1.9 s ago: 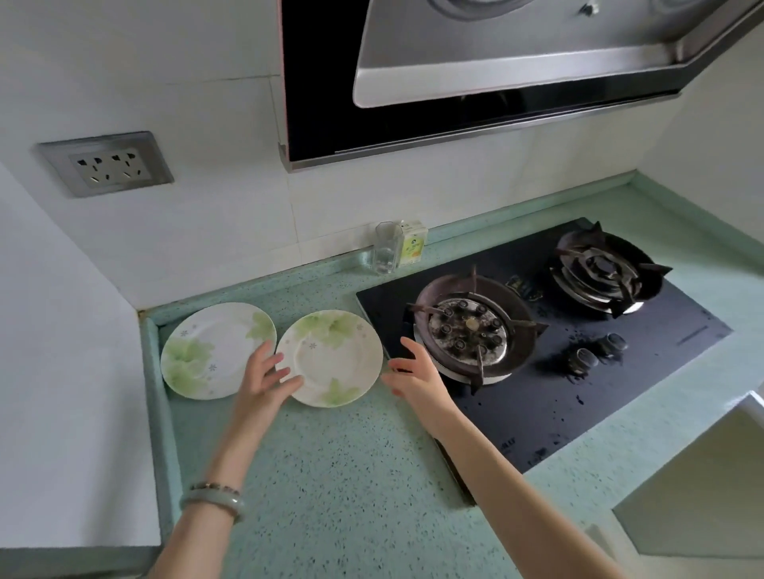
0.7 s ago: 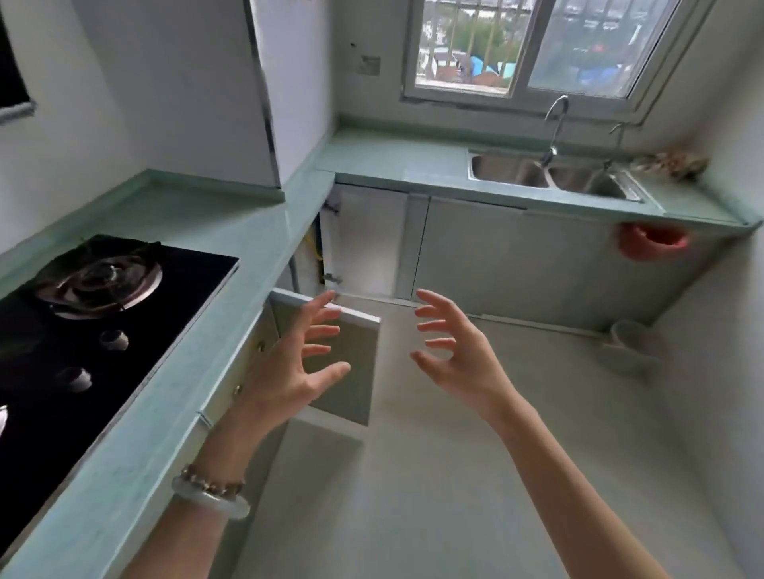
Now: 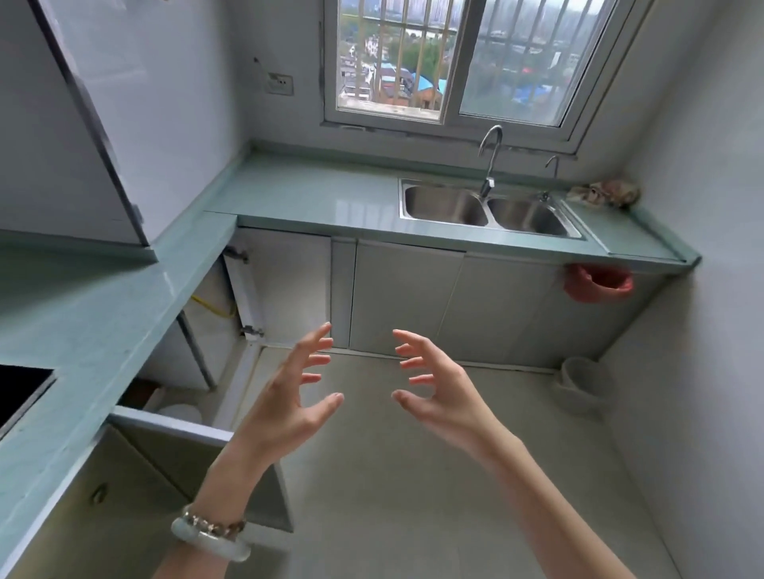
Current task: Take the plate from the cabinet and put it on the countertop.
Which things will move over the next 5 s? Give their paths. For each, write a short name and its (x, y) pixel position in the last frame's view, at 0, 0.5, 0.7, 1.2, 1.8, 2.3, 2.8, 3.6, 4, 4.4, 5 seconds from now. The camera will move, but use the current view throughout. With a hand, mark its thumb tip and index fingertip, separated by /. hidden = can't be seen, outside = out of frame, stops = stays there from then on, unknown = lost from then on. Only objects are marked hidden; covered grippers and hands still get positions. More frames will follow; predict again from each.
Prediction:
white plate with green floral pattern: (179, 415) (179, 415) (179, 415) (179, 415) (179, 415) (179, 415) (179, 415) (172, 431) (171, 433) (174, 431) (176, 421)
left hand: (343, 398)/(331, 322) (311, 311)/(291, 263) (309, 289)/(284, 249) (287, 284)/(245, 259) (208, 307)/(165, 295) (223, 352)/(184, 353) (211, 416)/(179, 426) (175, 447)/(153, 459) (172, 453)/(160, 456) (175, 452)/(162, 453) (176, 445)/(162, 442)
right hand: (396, 391)/(392, 331) (362, 296)/(348, 260) (347, 263)/(329, 236) (304, 258)/(275, 242) (222, 279)/(190, 271) (230, 326)/(206, 326) (224, 385)/(205, 384) (197, 416)/(186, 408) (186, 415)/(175, 409) (187, 413)/(176, 413) (191, 401)/(182, 401)

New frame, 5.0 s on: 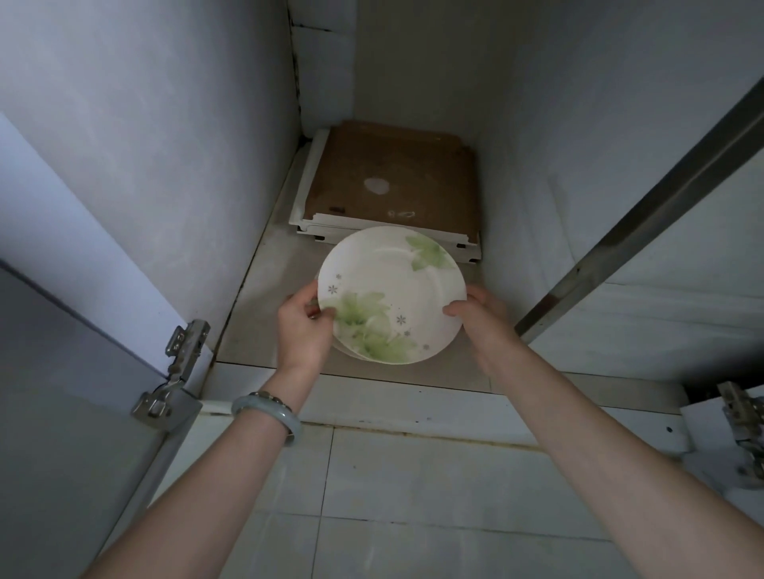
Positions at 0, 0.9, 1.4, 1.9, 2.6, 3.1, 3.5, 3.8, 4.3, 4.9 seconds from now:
white plate with green floral pattern: (392, 294) (401, 335) hidden hidden hidden hidden hidden hidden hidden hidden
left hand: (330, 312)/(334, 277) (254, 397)/(248, 334) unknown
right hand: (446, 310)/(444, 287) (514, 350)/(508, 308) unknown

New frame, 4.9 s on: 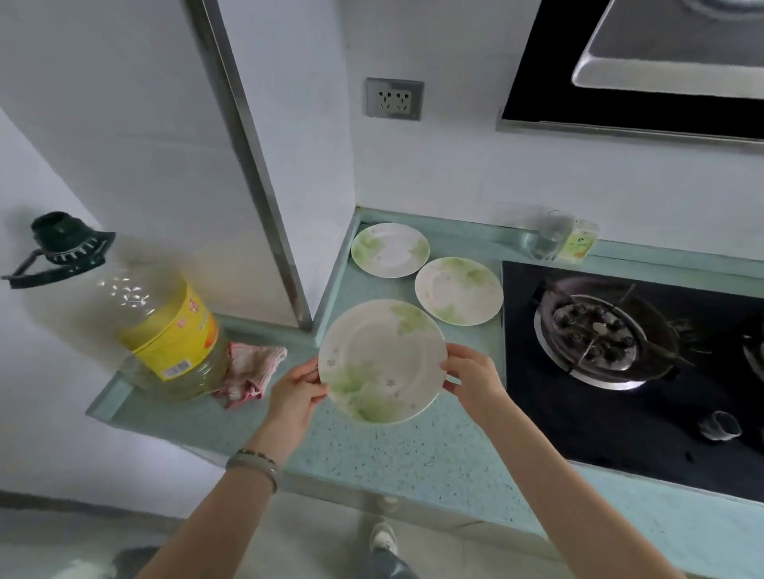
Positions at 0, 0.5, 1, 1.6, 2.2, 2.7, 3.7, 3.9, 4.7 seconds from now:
white plate with green floral pattern: (382, 361) (380, 344) (380, 341) (380, 335) (376, 315) (380, 314) hidden hidden hidden
left hand: (327, 395)/(324, 363) (341, 372)/(332, 356) (347, 366)/(346, 346) (372, 382)/(341, 332) (370, 355)/(342, 313) (379, 342)/(362, 263) unknown
right hand: (443, 370)/(435, 350) (425, 350)/(422, 333) (423, 351)/(422, 334) (420, 355)/(421, 337) (412, 332)/(423, 306) (446, 339)/(475, 277) unknown

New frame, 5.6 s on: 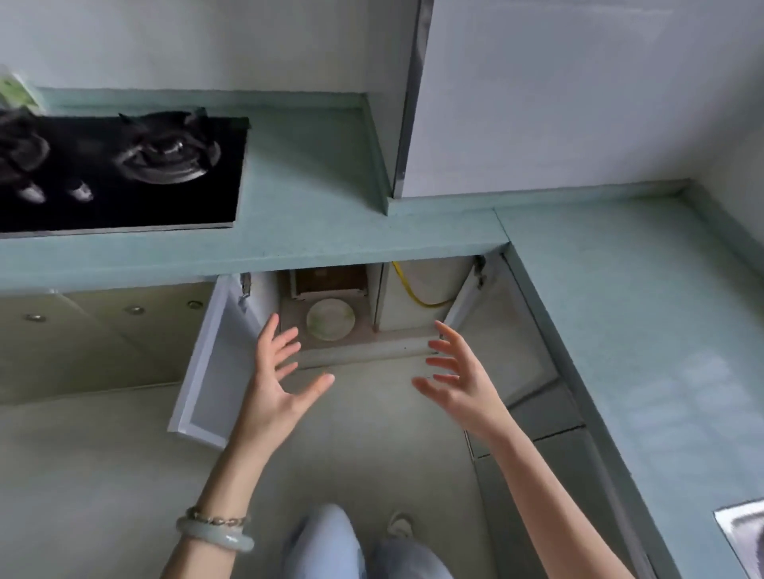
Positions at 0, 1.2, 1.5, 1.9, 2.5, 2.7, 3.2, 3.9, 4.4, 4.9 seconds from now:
white plate with green floral pattern: (331, 319) (331, 319) (331, 319) (331, 321) (330, 321) (328, 324) (338, 344) (345, 339) (100, 356) outside
left hand: (331, 380)/(281, 315) (331, 339)/(310, 322) (331, 339)/(316, 322) (317, 329)/(309, 325) (312, 333)/(311, 329) (309, 338)/(307, 332) (315, 365)/(313, 359) (306, 380)/(299, 371) (5, 442)/outside outside
right hand: (413, 379)/(433, 320) (357, 340)/(364, 321) (352, 335)/(360, 321) (351, 327)/(352, 321) (353, 327)/(350, 323) (351, 332)/(347, 327) (366, 354)/(365, 343) (399, 348)/(396, 328) (199, 347)/(188, 322) outside

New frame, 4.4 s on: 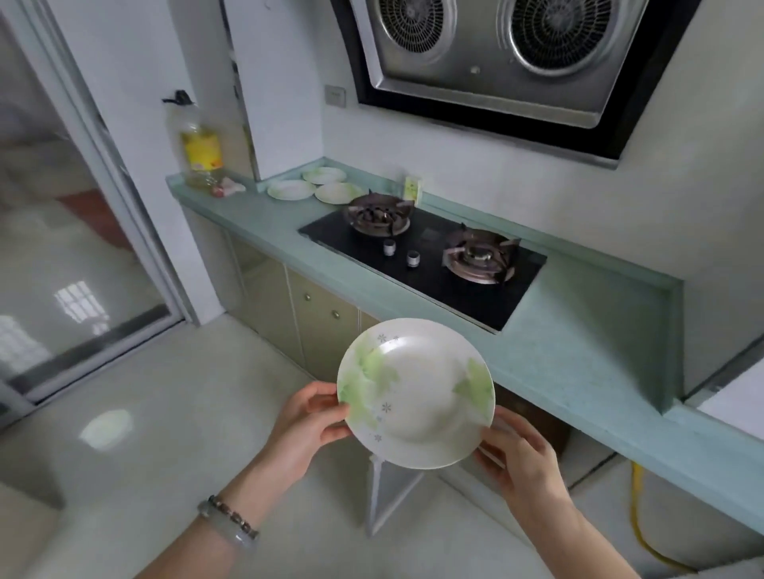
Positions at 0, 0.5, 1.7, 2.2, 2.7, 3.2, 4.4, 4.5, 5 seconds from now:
white plate with green floral pattern: (415, 393) (232, 288) (265, 174) (288, 189) (297, 213) (301, 210) (302, 200) stops
left hand: (348, 409)/(350, 395) (178, 305)/(178, 298) (236, 188)/(235, 184) (266, 191)/(267, 191) (277, 213)/(278, 213) (280, 210)/(284, 209) (281, 138)/(297, 112) (282, 140)/(301, 114) (254, 162)/(292, 136)
right hand: (480, 437)/(480, 411) (283, 314)/(289, 297) (293, 186)/(295, 180) (303, 206)/(308, 200) (306, 227)/(312, 224) (311, 227)/(317, 224) (302, 145)/(318, 123) (300, 149)/(317, 128) (232, 198)/(230, 178)

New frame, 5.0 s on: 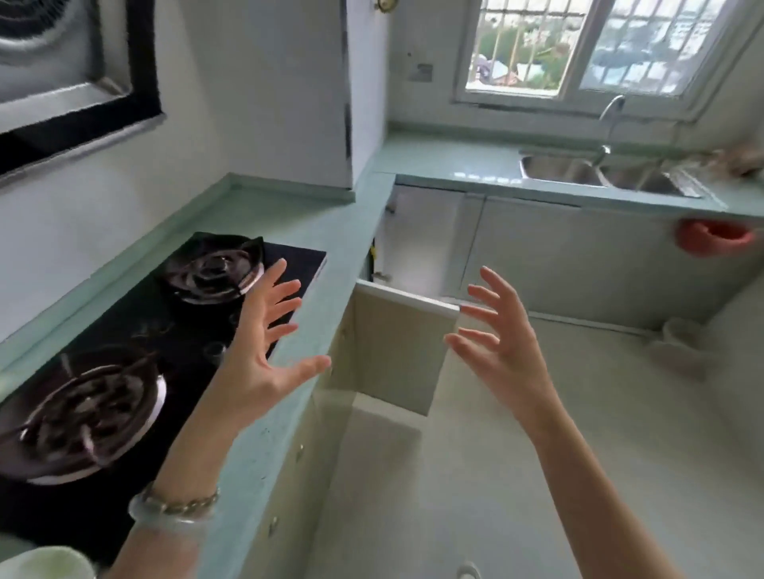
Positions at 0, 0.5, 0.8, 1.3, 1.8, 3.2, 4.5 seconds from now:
left hand: (331, 362)/(288, 263) (608, 305)/(570, 229) (637, 291)/(609, 225) (617, 225)/(592, 181) (566, 187)/(543, 153) (450, 189)/(425, 184) (429, 268)/(410, 271)
right hand: (446, 340)/(478, 271) (683, 314)/(730, 262) (717, 299)/(761, 253) (675, 230)/(701, 194) (605, 183)/(618, 155) (442, 176)/(426, 162) (422, 251)/(408, 241)

